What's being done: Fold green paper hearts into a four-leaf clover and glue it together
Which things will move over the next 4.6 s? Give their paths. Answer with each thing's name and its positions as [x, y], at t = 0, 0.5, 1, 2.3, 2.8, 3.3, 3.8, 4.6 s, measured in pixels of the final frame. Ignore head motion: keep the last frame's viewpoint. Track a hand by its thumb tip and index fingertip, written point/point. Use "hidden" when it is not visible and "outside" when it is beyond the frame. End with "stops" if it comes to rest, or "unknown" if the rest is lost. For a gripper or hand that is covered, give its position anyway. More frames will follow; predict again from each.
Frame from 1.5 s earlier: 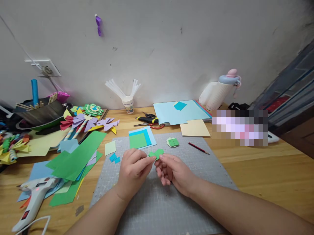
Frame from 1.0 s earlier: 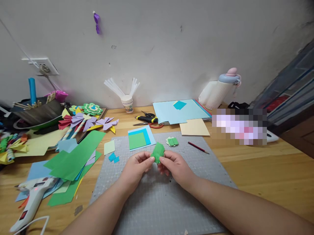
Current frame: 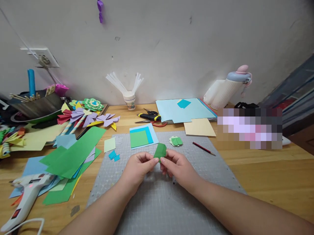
folded green paper heart: [160, 152] [160, 153] [160, 153] [162, 151] [160, 156] [153, 156] [154, 159] [162, 162]
right hand: [159, 157]/[160, 163] [161, 155]/[163, 165] [159, 158]/[160, 164] [160, 158]/[162, 162] [159, 165]/[160, 167] [162, 156]/[165, 162] [164, 158]/[169, 165] [161, 161]/[163, 163]

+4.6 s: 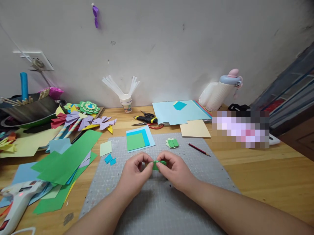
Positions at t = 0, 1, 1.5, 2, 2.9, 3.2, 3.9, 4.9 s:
folded green paper heart: [158, 164] [157, 164] [158, 168] [159, 163] [159, 167] [158, 168] [159, 163] [160, 171]
left hand: [152, 164]/[152, 165] [151, 156]/[154, 166] [158, 164]/[154, 168] [158, 165]/[155, 163] [152, 164]/[152, 166] [152, 166]/[152, 168] [156, 160]/[155, 162] [159, 166]/[157, 166]

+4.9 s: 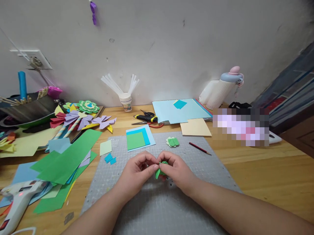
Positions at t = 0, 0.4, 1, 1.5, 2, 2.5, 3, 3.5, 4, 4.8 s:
folded green paper heart: [160, 170] [160, 163] [160, 160] [159, 159] [153, 158] [155, 160] [154, 161] [153, 161] [154, 162] [153, 166]
left hand: [159, 165]/[158, 166] [156, 165]/[156, 167] [157, 164]/[155, 169] [158, 164]/[150, 164] [161, 165]/[152, 151] [155, 158]/[153, 160] [159, 161]/[152, 164] [158, 160]/[152, 165] [159, 162]/[153, 166] [158, 166]/[154, 168]
right hand: [158, 166]/[159, 166] [156, 162]/[158, 164] [156, 162]/[160, 165] [157, 161]/[160, 166] [155, 159]/[158, 162] [156, 160]/[161, 164] [157, 157]/[160, 163] [157, 158]/[162, 164] [156, 160]/[162, 165] [157, 161]/[162, 167]

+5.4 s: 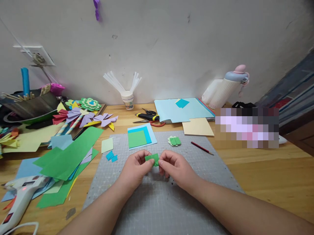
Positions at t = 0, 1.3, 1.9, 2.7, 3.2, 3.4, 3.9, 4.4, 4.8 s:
folded green paper heart: [153, 159] [156, 161] [159, 164] [157, 158] [153, 153] [154, 155] [156, 158] [172, 138] [175, 142]
left hand: [156, 160]/[151, 162] [159, 161]/[151, 165] [162, 164]/[154, 168] [151, 151]/[151, 153] [153, 152]/[147, 154] [156, 154]/[149, 157] [154, 154]/[149, 159] [138, 146]/[137, 140] [139, 148]/[139, 140]
right hand: [159, 162]/[162, 167] [162, 154]/[163, 161] [162, 157]/[165, 163] [160, 159]/[163, 159] [160, 156]/[162, 156] [160, 155]/[162, 158] [159, 157]/[164, 161] [177, 136]/[177, 140] [178, 139]/[177, 136]

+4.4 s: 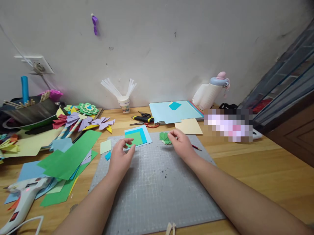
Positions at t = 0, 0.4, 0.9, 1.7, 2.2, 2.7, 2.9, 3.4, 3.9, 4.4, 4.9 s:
green paper square: [134, 139] [134, 142] [133, 141] [157, 150] [154, 149] stops
left hand: [135, 145]/[134, 141] [135, 148]/[136, 141] [134, 145]/[133, 147] [151, 159]/[157, 156] [148, 149]/[143, 152] [149, 149]/[146, 151] [148, 149]/[144, 154] [149, 149]/[142, 154] [148, 148]/[147, 154] stops
right hand: [169, 135]/[169, 139] [170, 137]/[169, 135] [157, 152]/[156, 154] [158, 144]/[154, 143] [160, 141]/[151, 144] [152, 152]/[150, 147] [153, 150]/[152, 149] stops

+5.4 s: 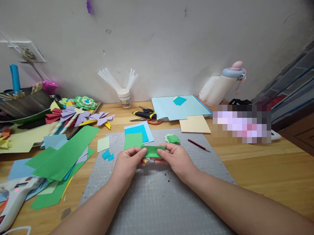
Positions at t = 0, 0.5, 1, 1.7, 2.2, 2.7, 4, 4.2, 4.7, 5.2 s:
green paper square: [154, 151] [148, 157] [153, 162] [154, 161] [154, 162] [154, 156] [155, 153] [157, 149] [153, 155] [155, 160]
left hand: [149, 149]/[147, 154] [149, 150]/[145, 155] [155, 158]/[152, 160] [151, 155]/[146, 157] [141, 144]/[141, 154] [150, 151]/[145, 163] [153, 154]/[147, 169] [155, 156]/[149, 169] [151, 152]/[142, 164] [152, 154]/[150, 147]
right hand: [156, 149]/[155, 150] [151, 160]/[154, 162] [156, 159]/[162, 167] [156, 158]/[163, 164] [156, 160]/[163, 166] [157, 155]/[162, 163] [159, 152]/[164, 161] [160, 148]/[166, 158] [156, 154]/[162, 162] [154, 162]/[164, 165]

